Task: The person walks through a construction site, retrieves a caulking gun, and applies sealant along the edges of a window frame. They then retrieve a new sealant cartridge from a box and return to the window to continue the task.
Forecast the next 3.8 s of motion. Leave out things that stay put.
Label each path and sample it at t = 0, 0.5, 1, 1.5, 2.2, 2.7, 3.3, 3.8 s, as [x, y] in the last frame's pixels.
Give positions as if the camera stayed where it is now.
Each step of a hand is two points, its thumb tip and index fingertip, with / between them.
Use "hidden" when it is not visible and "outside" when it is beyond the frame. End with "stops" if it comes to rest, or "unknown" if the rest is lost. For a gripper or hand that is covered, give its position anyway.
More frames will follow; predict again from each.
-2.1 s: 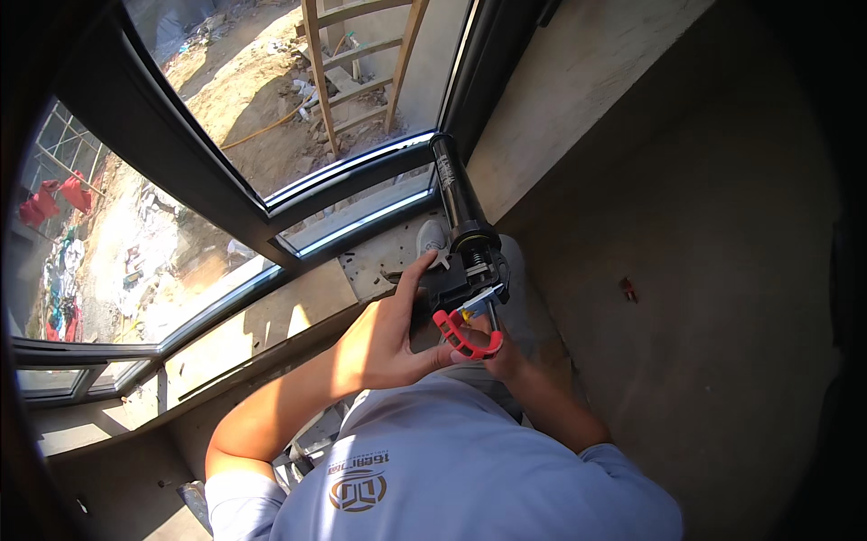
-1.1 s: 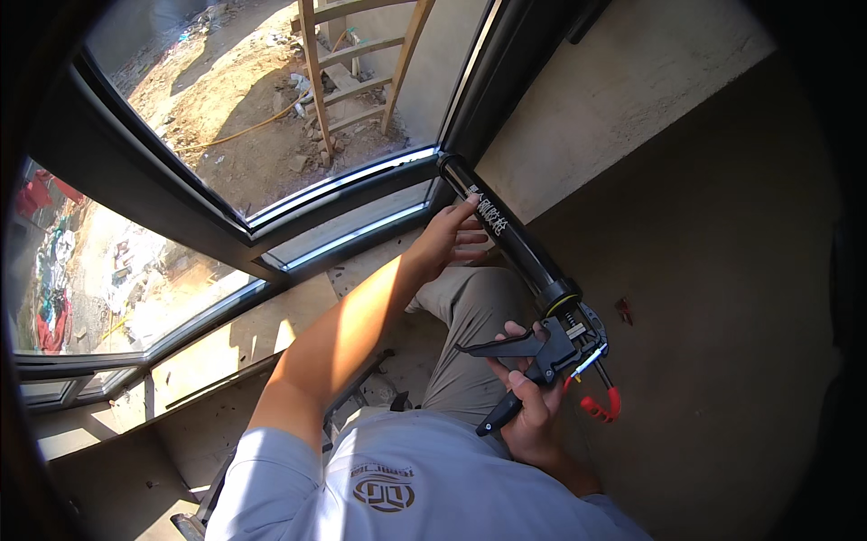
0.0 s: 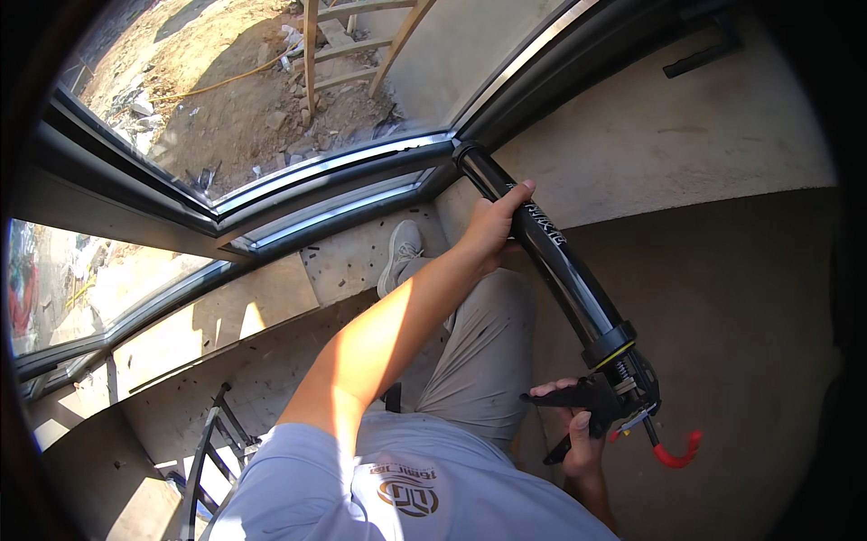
black caulking gun with red hook: [569, 284] [563, 276] [543, 284] [525, 298] [495, 313] [463, 403] [413, 450] [399, 525]
left hand: [530, 185]/[528, 206] [533, 186]/[532, 203] [523, 184]/[521, 203] [511, 185]/[508, 206] [428, 214]/[428, 230] [368, 316]/[379, 330] [319, 363]/[333, 366] [318, 377]/[344, 379]
right hand: [582, 416]/[563, 384] [598, 409]/[571, 386] [611, 411]/[576, 395] [612, 416]/[569, 405] [638, 413]/[582, 388] [590, 464]/[540, 442] [511, 467]/[511, 447] [557, 481]/[513, 459]

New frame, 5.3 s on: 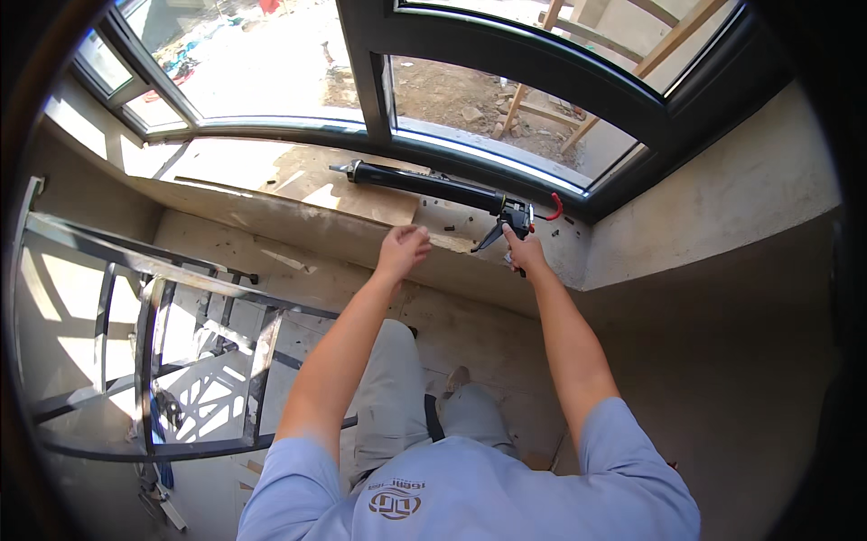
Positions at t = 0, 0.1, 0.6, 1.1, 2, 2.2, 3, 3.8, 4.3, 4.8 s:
black caulking gun with red hook: [454, 192] [448, 193] [426, 200] [426, 200] [426, 200] [426, 200] [426, 200] [426, 200] hidden hidden
grey metal stepladder: [169, 345] [169, 345] [169, 345] [169, 345] [271, 307] [369, 389] outside [362, 511] hidden hidden
left hand: [422, 230]/[421, 231] [408, 292]/[403, 283] [324, 474]/[321, 478] [190, 439]/[172, 436] [151, 415]/[145, 412] [221, 497]/[208, 486] outside [156, 428]/[162, 435] [218, 503]/[227, 509] [209, 497]/[215, 498]
right hand: [504, 225]/[510, 249] [507, 230]/[519, 251] [509, 288]/[516, 282] [355, 377]/[360, 388] [335, 402]/[339, 410] [421, 452]/[419, 459] outside [290, 473]/[295, 467] [214, 321]/[221, 322] [150, 393]/[154, 389]

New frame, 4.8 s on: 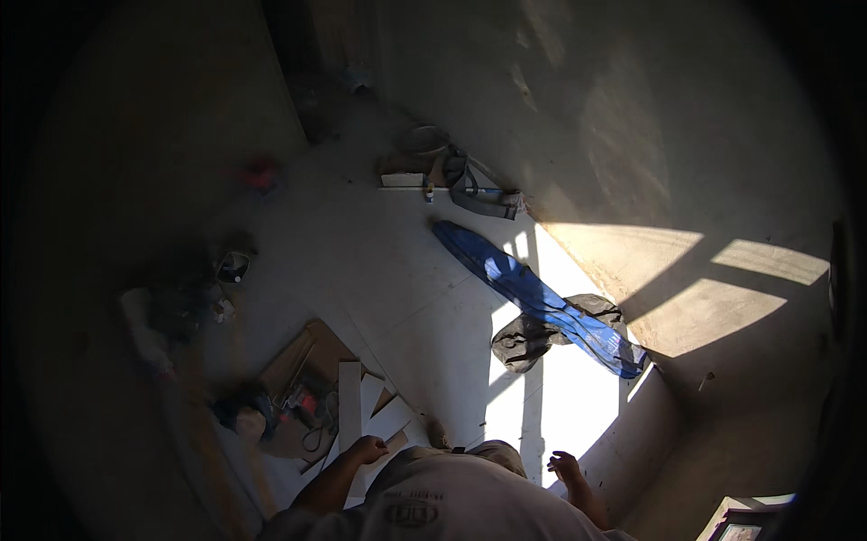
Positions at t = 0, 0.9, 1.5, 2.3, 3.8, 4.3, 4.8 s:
left hand: [386, 451]/[382, 451] [337, 301]/[336, 307] [285, 156]/[283, 160] [310, 130]/[308, 135] [330, 50]/[329, 51] [369, 50]/[369, 52] [397, 44]/[395, 46]
right hand: [550, 457]/[550, 452] [466, 170]/[468, 171] [424, 217]/[428, 218] [391, 116]/[392, 119] [371, 70]/[370, 74] [429, 42]/[432, 44] [428, 52]/[426, 54]

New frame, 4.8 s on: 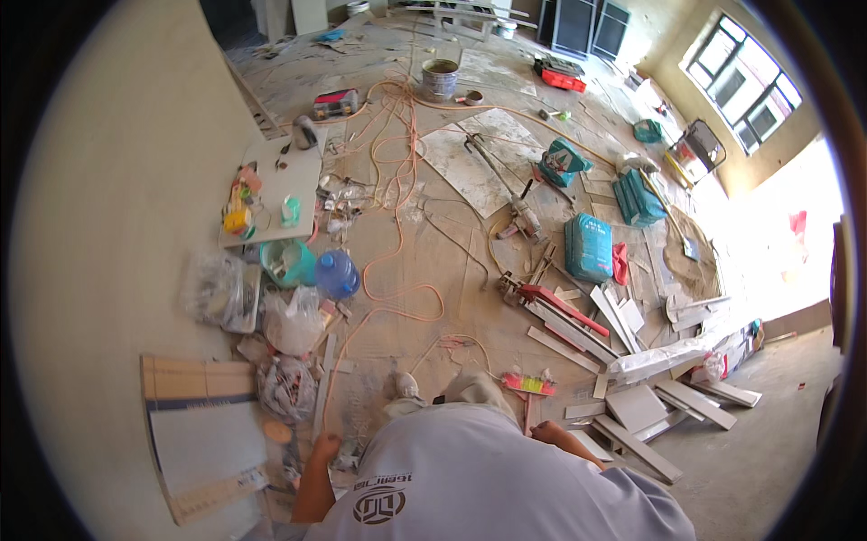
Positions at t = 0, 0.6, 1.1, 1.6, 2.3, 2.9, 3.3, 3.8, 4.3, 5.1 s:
left hand: [341, 438]/[338, 440] [334, 237]/[332, 239] [332, 153]/[330, 158] [391, 85]/[389, 88] [467, 61]/[464, 63] [527, 58]/[524, 59] [538, 68]/[534, 69] [601, 50]/[599, 49] [600, 65]/[597, 66] [618, 49]/[616, 50]
right hand: [530, 427]/[534, 434] [500, 244]/[502, 248] [482, 189]/[484, 196] [493, 141]/[493, 146] [527, 116]/[528, 122] [571, 114]/[571, 120] [629, 109]/[630, 112] [612, 114]/[611, 118] [659, 105]/[658, 106] [656, 96]/[656, 99]

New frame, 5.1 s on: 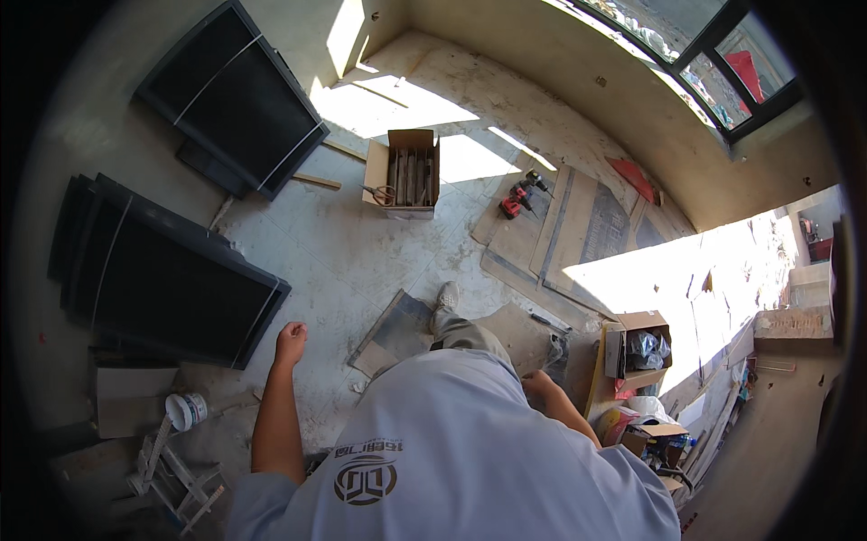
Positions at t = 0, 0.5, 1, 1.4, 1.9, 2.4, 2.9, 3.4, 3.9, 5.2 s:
silver foil sealant cartridge: hidden hidden hidden hidden hidden [428, 174] [368, 220] [377, 238] [373, 211] [379, 107]
orange-handled scissors: [379, 195] [379, 195] [379, 195] [379, 195] [379, 195] [379, 195] [379, 203] [382, 197] [414, 157] [377, 61]
left hand: [306, 329]/[305, 329] [358, 313]/[357, 311] [378, 233]/[372, 245] [423, 233]/[414, 243] [431, 225]/[421, 236] [420, 207]/[407, 214] [379, 213]/[378, 217] [387, 230]/[385, 238] [382, 205]/[379, 214] [400, 99]/[392, 109]
right hand: [522, 381]/[523, 379] [499, 187]/[501, 190] [452, 171]/[454, 170] [449, 179]/[444, 174] [442, 179]/[438, 172] [437, 175]/[431, 172] [388, 201]/[388, 195] [384, 202]/[390, 189] [409, 164]/[422, 161] [393, 51]/[396, 57]

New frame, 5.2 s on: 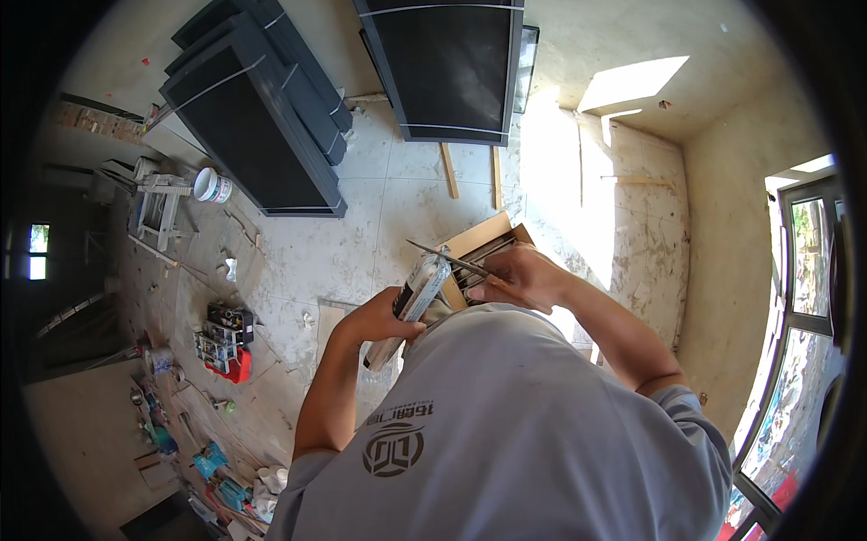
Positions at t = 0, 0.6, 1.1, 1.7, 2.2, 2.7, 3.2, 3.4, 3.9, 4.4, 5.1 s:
silver foil sealant cartridge: [410, 304] [405, 314] [393, 340] [365, 357] [339, 367] [350, 418] [338, 467] [301, 479] [255, 487] [230, 482] [183, 483]
orange-handled scissors: [465, 265] [453, 276] [473, 268] [486, 295] [482, 281] hidden hidden hidden hidden hidden hidden
left hand: [424, 327]/[423, 313] [419, 335]/[419, 307] [403, 360]/[413, 342] [371, 364]/[370, 351] [346, 371]/[345, 364] [355, 415]/[354, 410] [335, 461]/[338, 461] [298, 473]/[303, 475] [252, 480]/[254, 482] [228, 478]/[231, 480] [181, 479]/[184, 482]
right hand: [476, 290]/[493, 279] [464, 303]/[493, 295] [468, 291]/[493, 289] [491, 309]/[497, 300] [482, 316]/[489, 309] [442, 344]/[454, 338] [345, 326]/[354, 315] [313, 345]/[322, 334] [246, 373]/[251, 362] [165, 390]/[166, 386] [185, 395]/[186, 392]

